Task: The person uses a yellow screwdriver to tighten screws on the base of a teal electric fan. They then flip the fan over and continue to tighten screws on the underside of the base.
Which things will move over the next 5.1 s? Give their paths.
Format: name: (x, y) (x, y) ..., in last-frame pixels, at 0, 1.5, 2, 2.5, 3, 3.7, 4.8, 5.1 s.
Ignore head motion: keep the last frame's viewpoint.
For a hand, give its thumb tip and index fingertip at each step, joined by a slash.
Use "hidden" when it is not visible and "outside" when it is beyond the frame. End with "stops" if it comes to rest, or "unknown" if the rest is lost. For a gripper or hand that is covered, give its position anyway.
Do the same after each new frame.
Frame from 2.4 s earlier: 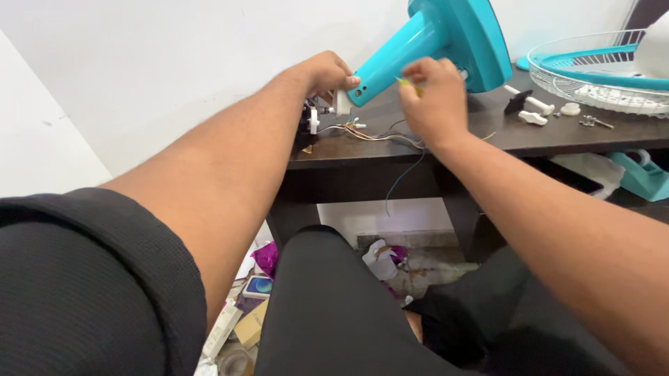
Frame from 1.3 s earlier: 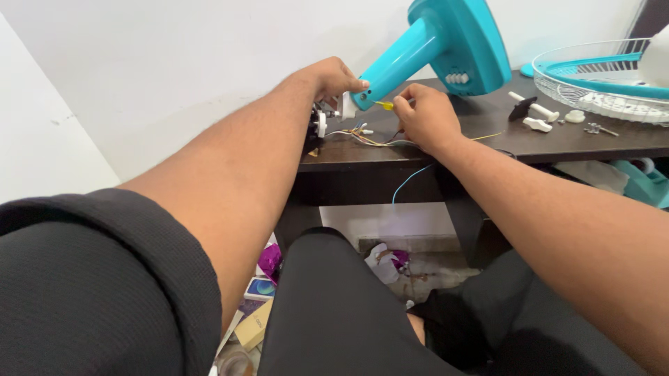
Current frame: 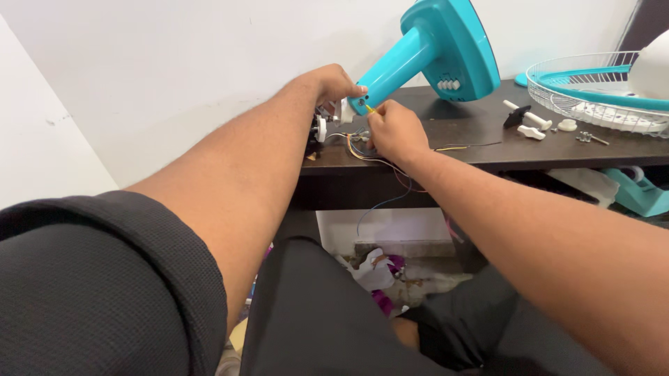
right hand: (370, 113)/(373, 119) (382, 106)/(376, 123) (382, 105)/(376, 124) (373, 109)/(375, 114) (376, 115)/(377, 116) (369, 110)/(378, 109) (377, 110)/(379, 105) (380, 88)/(388, 102)

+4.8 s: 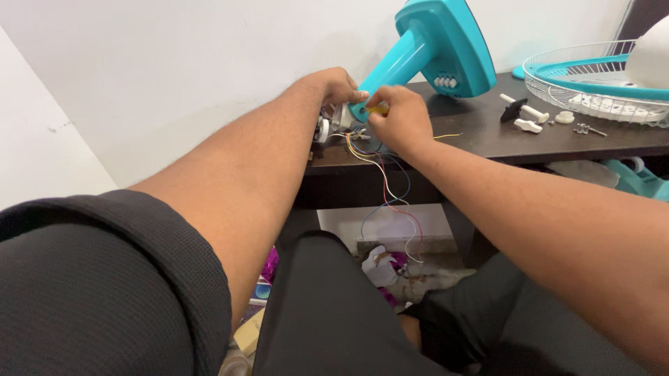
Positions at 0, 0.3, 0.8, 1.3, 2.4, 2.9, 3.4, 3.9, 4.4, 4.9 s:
right hand: (372, 111)/(374, 105) (374, 89)/(382, 102) (372, 108)/(370, 100) (370, 112)/(373, 106) (375, 100)/(382, 111) (355, 112)/(367, 104) (365, 115)/(378, 108) (366, 102)/(378, 108) (374, 121)/(378, 112) (371, 105)/(382, 112)

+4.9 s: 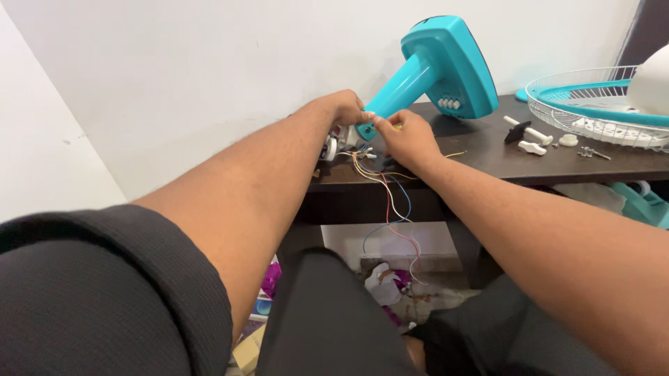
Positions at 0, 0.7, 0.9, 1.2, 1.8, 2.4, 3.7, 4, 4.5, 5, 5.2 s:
right hand: (377, 123)/(387, 131) (378, 124)/(382, 124) (382, 118)/(387, 135) (379, 132)/(386, 126) (380, 133)/(383, 128) (375, 131)/(379, 124) (380, 134)/(379, 125) (377, 116)/(387, 123) (376, 123)/(384, 125) (372, 130)/(374, 129) (379, 125)/(384, 128)

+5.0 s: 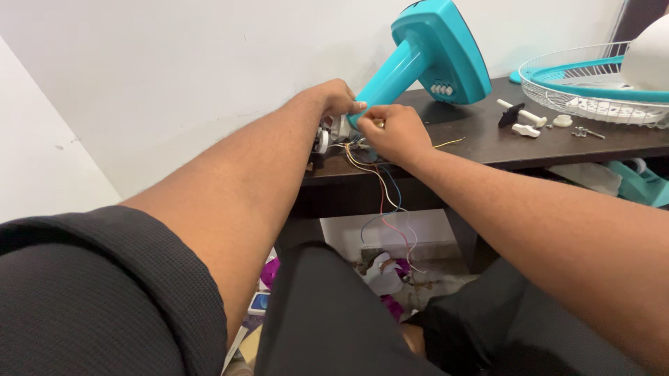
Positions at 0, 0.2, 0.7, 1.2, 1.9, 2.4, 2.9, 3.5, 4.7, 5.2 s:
left hand: (365, 108)/(356, 113) (364, 109)/(355, 113) (364, 107)/(355, 109) (364, 107)/(353, 110) (364, 110)/(353, 111) (364, 110)/(351, 114) (365, 109)/(344, 116) stops
right hand: (364, 122)/(366, 120) (371, 117)/(377, 119) (373, 115)/(378, 121) (374, 110)/(380, 117) (374, 127)/(372, 121) (365, 120)/(377, 114) (374, 112)/(382, 120) (371, 126)/(372, 119) (366, 120)/(372, 114) (369, 125)/(367, 121)

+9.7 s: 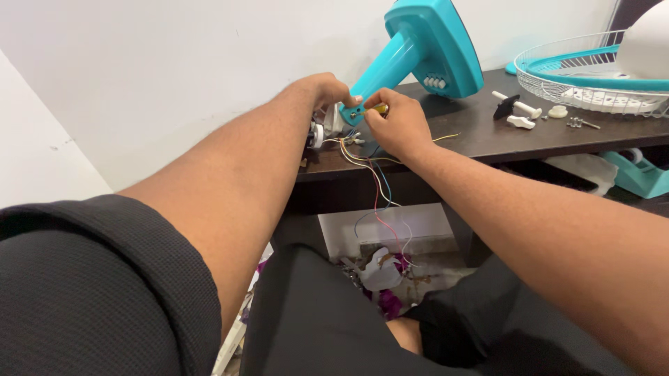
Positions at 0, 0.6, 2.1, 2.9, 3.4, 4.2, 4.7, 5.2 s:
yellow screwdriver: (378, 109) (374, 120) (385, 129) (385, 129) (385, 129) (385, 129) (385, 129) hidden
teal fan stand with motor: (413, 51) (414, 52) (410, 90) (410, 90) (410, 90) (424, 76) (423, 65) (404, 62)
small metal nut: hidden hidden hidden (511, 98) hidden hidden (555, 129) (555, 129)
left hand: (359, 105)/(343, 108) (357, 104)/(340, 101) (347, 64)/(349, 62) (507, 94)/(510, 78) unknown
right hand: (369, 111)/(369, 106) (365, 127)/(364, 124) (395, 102)/(402, 99) (515, 91)/(507, 101) (564, 127)/(572, 124) (551, 130)/(553, 127) (457, 109)/(457, 106) (359, 112)/(365, 111)

